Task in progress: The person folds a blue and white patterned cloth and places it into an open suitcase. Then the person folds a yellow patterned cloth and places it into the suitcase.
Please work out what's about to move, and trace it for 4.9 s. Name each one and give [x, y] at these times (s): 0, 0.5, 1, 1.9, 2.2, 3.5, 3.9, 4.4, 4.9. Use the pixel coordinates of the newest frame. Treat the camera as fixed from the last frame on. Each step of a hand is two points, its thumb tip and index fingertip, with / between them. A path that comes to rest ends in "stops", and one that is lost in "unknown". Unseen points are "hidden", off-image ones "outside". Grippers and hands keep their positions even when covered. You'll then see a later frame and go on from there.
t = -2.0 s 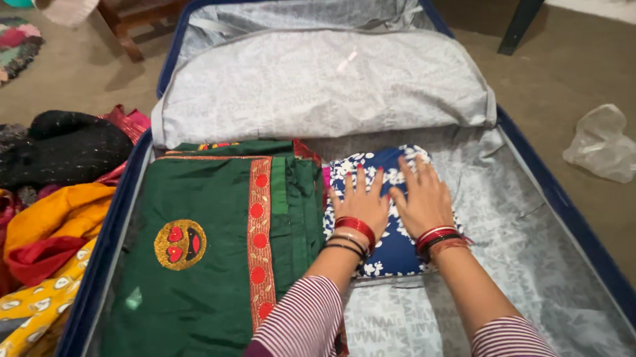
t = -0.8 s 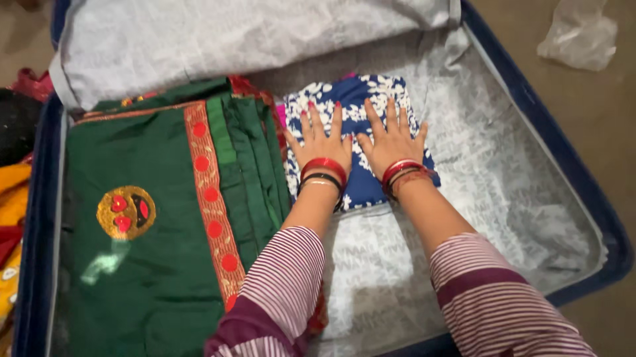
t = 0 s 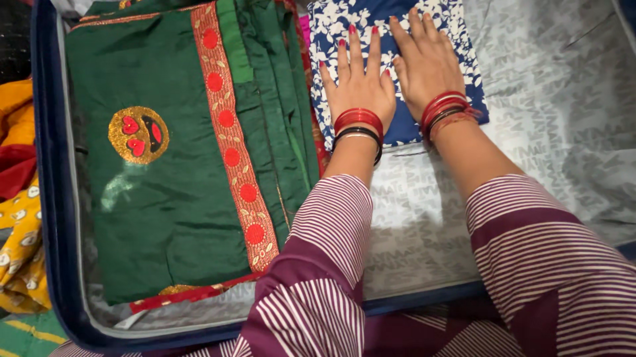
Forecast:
left hand: [383, 74]/[373, 30] [380, 67]/[370, 27] [385, 76]/[374, 28] [423, 156]/[384, 74] [425, 140]/[387, 71] [191, 214]/[145, 164] [208, 220]/[183, 174] [218, 222]/[173, 166] [214, 231]/[158, 162]
right hand: [397, 60]/[396, 19] [392, 54]/[395, 27] [395, 61]/[397, 13] [444, 107]/[477, 86] [459, 104]/[492, 83] [193, 192]/[200, 113] [218, 191]/[228, 131] [178, 167]/[166, 110] [186, 159]/[176, 107]

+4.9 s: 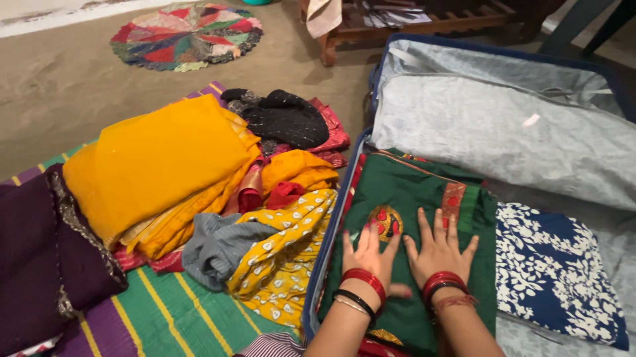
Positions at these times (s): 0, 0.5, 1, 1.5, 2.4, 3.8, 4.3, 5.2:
yellow cloth with white pattern: [281, 253] [281, 253] [271, 242] [262, 242] [344, 229] [530, 317] [503, 334] [487, 332]
left hand: [411, 294]/[396, 230] [345, 214]/[340, 188] [301, 219]/[305, 221] [310, 183]/[311, 175] [349, 205]/[342, 167] [428, 265]/[431, 253] outside/[529, 353] outside/[539, 349]
right hand: [407, 237]/[422, 207] [385, 239]/[402, 210] [354, 221]/[372, 197] [323, 210]/[328, 184] [410, 207]/[390, 192] outside [521, 356]/[517, 304] [519, 353]/[517, 317]

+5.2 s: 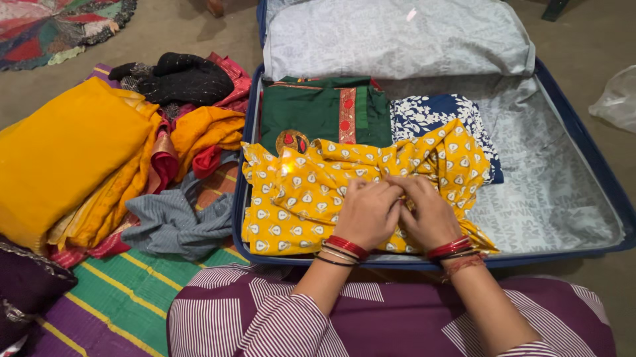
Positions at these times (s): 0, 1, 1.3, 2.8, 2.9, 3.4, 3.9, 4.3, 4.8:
yellow cloth with white pattern: [363, 193] [371, 193] [370, 192] [371, 202] [376, 201] [373, 199] [373, 199] [387, 197] [499, 127]
left hand: [401, 202]/[401, 192] [392, 191]/[384, 158] [383, 182]/[372, 180] [422, 179]/[402, 159] [417, 169]/[409, 151] [405, 183]/[414, 170] [415, 186]/[416, 137] [397, 186]/[400, 181] [497, 175]/[491, 130]
right hand: [399, 204]/[392, 179] [425, 198]/[419, 189] [451, 195]/[450, 188] [482, 191]/[507, 165] [485, 185]/[509, 167] [495, 184]/[505, 177] [444, 188]/[480, 168] [481, 177]/[494, 168] [519, 128]/[524, 90]

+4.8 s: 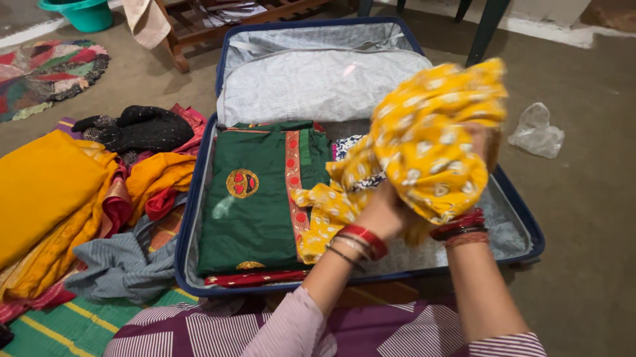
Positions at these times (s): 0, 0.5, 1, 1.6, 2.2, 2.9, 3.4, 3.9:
yellow cloth with white pattern: [412, 159] [389, 200] [389, 197] [391, 197] [391, 200] [395, 199] [396, 198] [406, 198]
left hand: [418, 199]/[408, 161] [343, 208]/[319, 179] [349, 224]/[342, 206] [364, 232]/[355, 199] [343, 214]/[333, 192] [377, 228]/[369, 217] [381, 212]/[360, 175] [347, 167]/[350, 156]
right hand: [424, 158]/[426, 129] [394, 224]/[385, 197] [412, 214]/[419, 193] [401, 214]/[419, 184] [408, 215]/[409, 199] [437, 197]/[438, 197] [471, 194]/[473, 191] [478, 208]/[468, 188]

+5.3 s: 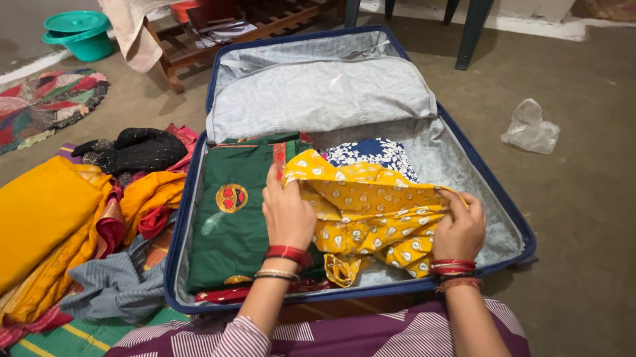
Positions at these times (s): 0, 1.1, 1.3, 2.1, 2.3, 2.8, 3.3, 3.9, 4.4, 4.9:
yellow cloth with white pattern: [368, 213] [371, 210] [374, 212] [391, 203] [430, 183] [350, 213] [309, 213] [301, 218] [302, 219] [310, 221]
left hand: [300, 200]/[295, 178] [398, 256]/[400, 240] [378, 222]/[388, 201] [312, 157]/[310, 154] [380, 201]/[376, 189] [255, 198]/[257, 200] [221, 213]/[219, 215] [223, 220]/[223, 211] [225, 220]/[237, 216] [224, 223]/[236, 215]
right hand: [452, 214]/[441, 192] [413, 218]/[418, 205] [413, 219]/[417, 206] [442, 189]/[488, 155] [518, 121]/[575, 86] [405, 140]/[406, 122] [327, 128]/[325, 115] [333, 142]/[335, 138] [326, 146]/[335, 143] [346, 157]/[334, 152]

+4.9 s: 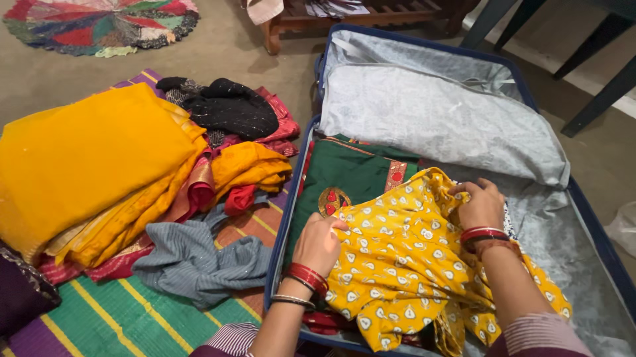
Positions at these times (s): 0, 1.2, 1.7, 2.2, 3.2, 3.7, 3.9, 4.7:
yellow cloth with white pattern: [417, 260] [440, 278] [445, 286] [452, 289] [452, 286] [451, 288] [455, 290] [448, 287]
left hand: [329, 232]/[342, 226] [365, 231]/[356, 238] [367, 233]/[368, 237] [397, 245]/[392, 243] [372, 238]/[385, 216] [382, 252]/[395, 226] [377, 237]/[378, 212] [349, 226]/[353, 213]
right hand: [467, 200]/[452, 189] [363, 265]/[373, 254] [376, 263]/[389, 258] [416, 260]/[407, 260] [395, 266]/[402, 258] [398, 264]/[410, 257] [387, 266]/[405, 252] [365, 270]/[388, 243]

